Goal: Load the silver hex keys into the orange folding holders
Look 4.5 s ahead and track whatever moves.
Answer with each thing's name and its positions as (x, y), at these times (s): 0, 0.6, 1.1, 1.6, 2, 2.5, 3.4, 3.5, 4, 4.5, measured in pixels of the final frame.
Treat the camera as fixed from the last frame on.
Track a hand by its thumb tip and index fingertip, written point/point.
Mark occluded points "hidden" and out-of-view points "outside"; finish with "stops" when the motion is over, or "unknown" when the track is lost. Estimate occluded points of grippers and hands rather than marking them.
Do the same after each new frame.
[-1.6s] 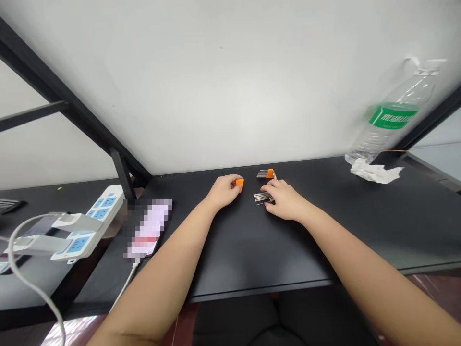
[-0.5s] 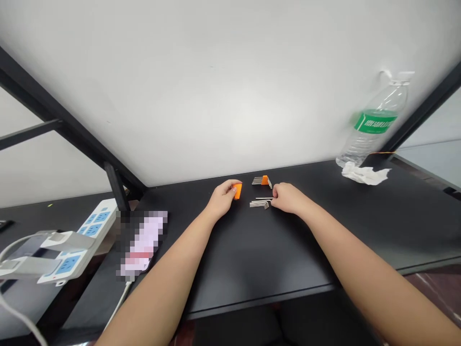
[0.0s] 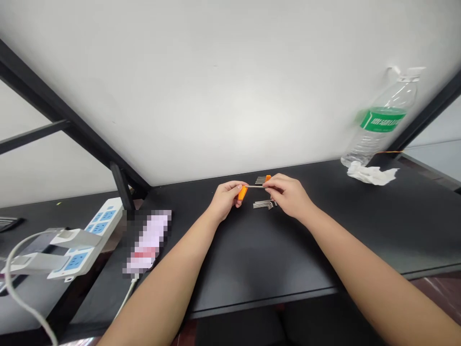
orange hex key holder: (243, 193) (243, 193) (256, 203) (251, 195) (251, 193) (253, 198) (254, 205) (256, 206) (256, 200) (254, 197)
silver hex key: hidden hidden hidden (265, 201) (275, 200) (260, 190) (263, 195) (260, 198) (258, 194) hidden
left hand: (246, 186)/(248, 187) (246, 186)/(247, 187) (257, 199)/(256, 195) (254, 195)/(249, 190) (253, 194)/(247, 189) (255, 196)/(252, 191) (257, 203)/(253, 197) (259, 205)/(255, 200) (258, 198)/(256, 187) (253, 195)/(255, 188)
right hand: (269, 189)/(263, 191) (271, 189)/(262, 191) (264, 194)/(257, 194) (278, 199)/(277, 203) (286, 200)/(280, 198) (273, 190)/(265, 193) (273, 192)/(269, 197) (269, 196)/(266, 202) (264, 194)/(257, 196) (275, 202)/(272, 202)

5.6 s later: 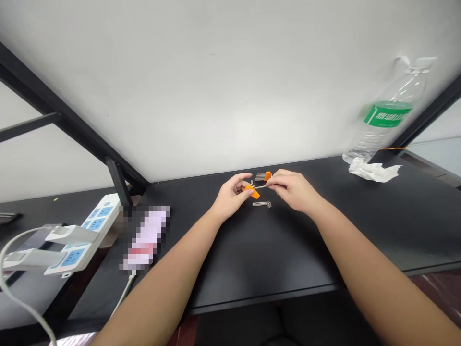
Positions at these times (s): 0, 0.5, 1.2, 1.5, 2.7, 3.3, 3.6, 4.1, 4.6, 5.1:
silver hex key: hidden hidden hidden (262, 202) (260, 190) (260, 191) (260, 191) (260, 190) (261, 195) (261, 194)
left hand: (256, 191)/(252, 177) (259, 197)/(257, 183) (257, 194)/(252, 185) (257, 195)/(251, 188) (254, 191)/(250, 186) (253, 192)/(250, 186) (253, 191)/(250, 187) (253, 191)/(251, 186) (258, 194)/(255, 189) (263, 204)/(262, 193)
right hand: (272, 184)/(265, 189) (270, 191)/(269, 197) (263, 193)/(261, 196) (270, 197)/(271, 200) (272, 187)/(263, 193) (272, 188)/(263, 194) (273, 189)/(264, 194) (273, 189)/(264, 194) (264, 198)/(261, 193) (263, 198)/(267, 196)

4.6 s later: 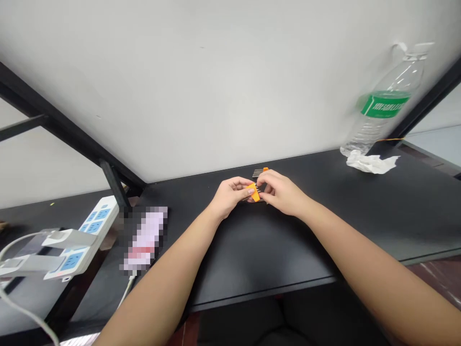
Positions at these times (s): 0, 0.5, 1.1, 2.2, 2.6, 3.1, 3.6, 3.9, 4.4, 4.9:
orange hex key holder: (254, 192) (255, 192) (251, 189) (245, 184) (246, 185) (248, 187) stops
silver hex key: hidden hidden hidden (265, 196) (259, 186) (257, 187) (259, 188) (258, 189) stops
left hand: (255, 191)/(253, 186) (261, 201)/(260, 190) (260, 196)/(258, 185) (250, 191)/(249, 176) (251, 192)/(250, 177) (252, 194)/(253, 178) (254, 196)/(254, 180) (255, 197)/(254, 183) (257, 200)/(255, 194) (256, 198)/(256, 187)
right hand: (262, 195)/(259, 190) (262, 194)/(265, 193) (260, 186)/(261, 192) (276, 197)/(274, 199) (270, 188)/(268, 190) (267, 185)/(263, 191) (269, 185)/(263, 191) (268, 187)/(262, 193) (263, 192)/(260, 199) (262, 192)/(264, 194)

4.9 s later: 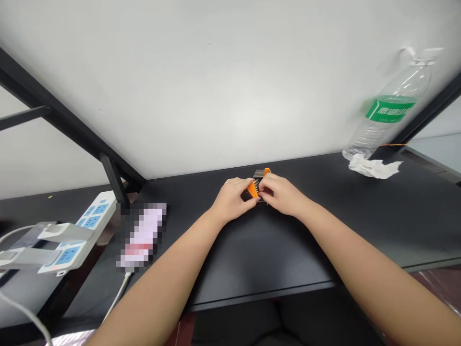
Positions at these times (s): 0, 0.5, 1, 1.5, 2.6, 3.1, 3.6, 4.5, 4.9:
silver hex key: hidden (262, 201) (263, 201) (268, 193) (259, 195) (259, 194) (258, 193) hidden hidden
silver hex key: hidden hidden hidden (262, 204) hidden hidden hidden (266, 195) (262, 193)
right hand: (263, 193)/(266, 195) (273, 200)/(271, 203) (271, 199)/(270, 202) (277, 198)/(276, 199) (264, 195)/(260, 200) (264, 192)/(264, 198) (264, 192)/(263, 199) (274, 200)/(274, 201) (272, 195)/(271, 199)

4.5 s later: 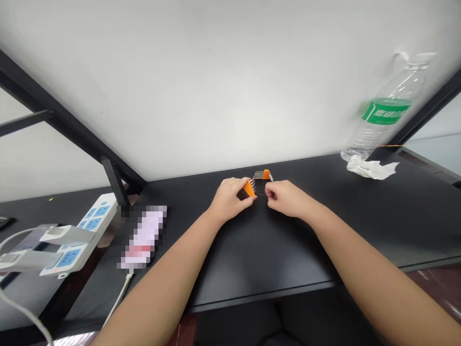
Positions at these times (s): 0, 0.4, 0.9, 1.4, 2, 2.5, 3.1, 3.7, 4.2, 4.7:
orange hex key holder: (249, 188) (249, 189) (250, 191) (249, 190) (241, 186) (232, 185) stops
orange hex key holder: (266, 174) (266, 174) (266, 174) (266, 174) (266, 174) (264, 176) (253, 199) stops
silver hex key: (265, 196) (261, 194) (260, 193) (255, 195) hidden hidden hidden hidden hidden hidden
large silver hex key: hidden hidden hidden hidden hidden hidden (259, 191) (265, 202) (262, 207) (262, 207)
silver hex key: hidden hidden hidden hidden hidden hidden hidden hidden (257, 192) (279, 194)
left hand: (254, 197)/(253, 183) (254, 197)/(253, 183) (254, 198)/(254, 187) (255, 199)/(254, 188) (245, 193)/(246, 181) (238, 190)/(237, 171) (256, 204)/(251, 199) (251, 207)/(251, 196) (255, 201)/(253, 196) (252, 202)/(248, 200)
right hand: (273, 201)/(273, 202) (271, 195)/(271, 200) (269, 191)/(266, 198) (259, 195)/(256, 198) (256, 205)/(249, 193) (269, 182)/(270, 181) (261, 199)/(259, 198) (274, 199)/(274, 197) (260, 198)/(260, 199) (288, 192)/(282, 190)

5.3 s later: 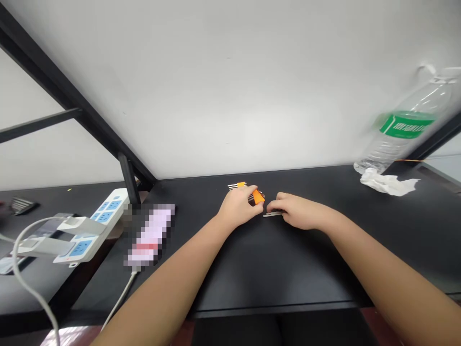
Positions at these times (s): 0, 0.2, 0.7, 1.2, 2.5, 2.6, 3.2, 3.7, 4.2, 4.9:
silver hex key: hidden (269, 197) (274, 195) (272, 210) (275, 211) (275, 211) hidden hidden hidden hidden
silver hex key: hidden hidden hidden hidden (271, 195) (276, 197) (271, 212) hidden hidden hidden
silver hex key: hidden hidden hidden hidden hidden hidden hidden (269, 194) (276, 199) (272, 212)
left hand: (259, 203)/(259, 195) (261, 204)/(261, 190) (260, 205)/(260, 197) (260, 204)/(260, 195) (262, 207)/(263, 193) (260, 207)/(261, 192) (260, 207)/(262, 191) (267, 209)/(268, 201) (262, 207)/(263, 192) (262, 208)/(263, 193)
right hand: (285, 215)/(269, 216) (273, 203)/(272, 200) (285, 198)/(284, 195) (284, 215)/(277, 216) (280, 199)/(276, 195) (288, 199)/(283, 197) (283, 217)/(280, 216) (272, 202)/(268, 196) (287, 201)/(282, 201) (281, 214)/(279, 212)

